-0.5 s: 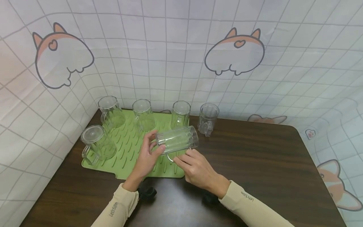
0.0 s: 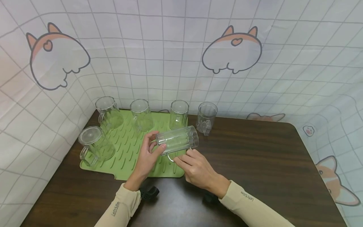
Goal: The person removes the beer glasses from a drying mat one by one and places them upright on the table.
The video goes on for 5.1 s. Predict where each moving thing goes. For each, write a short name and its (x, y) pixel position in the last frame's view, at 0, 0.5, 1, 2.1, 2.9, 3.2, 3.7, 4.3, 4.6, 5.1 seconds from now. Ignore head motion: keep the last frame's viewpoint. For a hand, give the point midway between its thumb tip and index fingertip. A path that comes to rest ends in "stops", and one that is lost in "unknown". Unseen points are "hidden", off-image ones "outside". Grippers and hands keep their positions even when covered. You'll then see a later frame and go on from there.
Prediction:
clear glass beer mug: (177, 140) (177, 139) (175, 138) (176, 137) (179, 135) (178, 135) (179, 134) stops
right hand: (178, 157) (178, 158) (178, 152) (207, 134) (201, 140) (195, 143) (193, 144) (194, 144) stops

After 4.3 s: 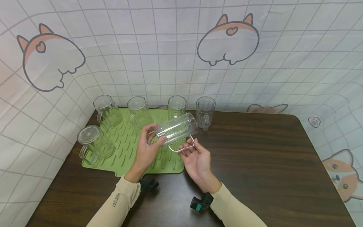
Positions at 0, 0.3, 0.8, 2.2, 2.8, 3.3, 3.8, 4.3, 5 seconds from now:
clear glass beer mug: (176, 130) (177, 130) (178, 129) (191, 117) (203, 107) (211, 102) (221, 98) (232, 97) (238, 101)
left hand: (162, 131) (163, 131) (163, 130) (148, 133) (126, 132) (111, 132) (100, 135) (93, 141) (89, 147)
right hand: (192, 139) (193, 140) (194, 138) (208, 127) (218, 120) (224, 115) (230, 112) (239, 111) (243, 114)

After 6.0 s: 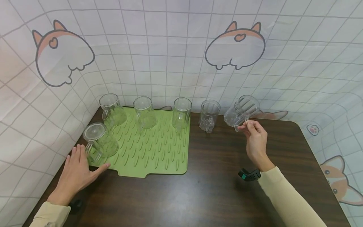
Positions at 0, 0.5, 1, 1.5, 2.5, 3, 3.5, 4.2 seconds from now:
clear glass beer mug: (242, 112) (239, 113) (237, 115) (235, 116) (230, 118) stops
right hand: (244, 121) (241, 122) (238, 123) (236, 124) (229, 125) (227, 124) (234, 121) (225, 119)

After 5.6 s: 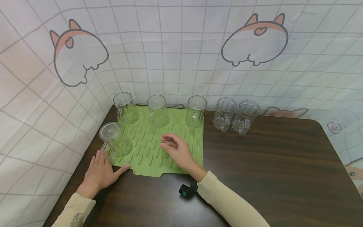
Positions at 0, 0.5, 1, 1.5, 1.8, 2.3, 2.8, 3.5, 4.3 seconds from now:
right hand: (162, 139) (141, 142) (128, 146) (120, 148) (116, 149) (110, 152) (107, 154) (109, 152) (114, 149)

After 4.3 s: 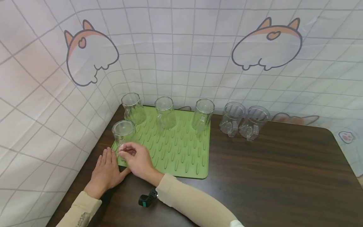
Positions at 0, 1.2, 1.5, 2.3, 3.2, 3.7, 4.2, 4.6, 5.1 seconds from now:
clear glass beer mug: (126, 136) (133, 137) (138, 137) (142, 141) (154, 136) (160, 135) (167, 135) (173, 135) (177, 135)
right hand: (121, 149) (134, 151) (140, 150) (148, 154) (163, 151) (169, 150) (174, 151) (178, 150) (184, 153)

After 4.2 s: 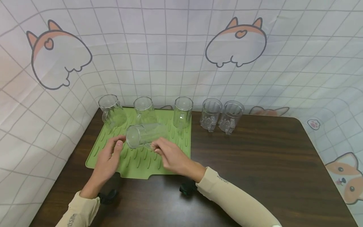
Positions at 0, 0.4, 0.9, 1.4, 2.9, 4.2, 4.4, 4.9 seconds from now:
clear glass beer mug: (147, 134) (153, 134) (157, 134) (160, 133) (161, 132) stops
left hand: (126, 138) (130, 135) (138, 135) (147, 138) (147, 136) stops
right hand: (155, 149) (158, 148) (165, 151) (166, 152) (168, 149) (189, 133) (187, 136) (183, 138)

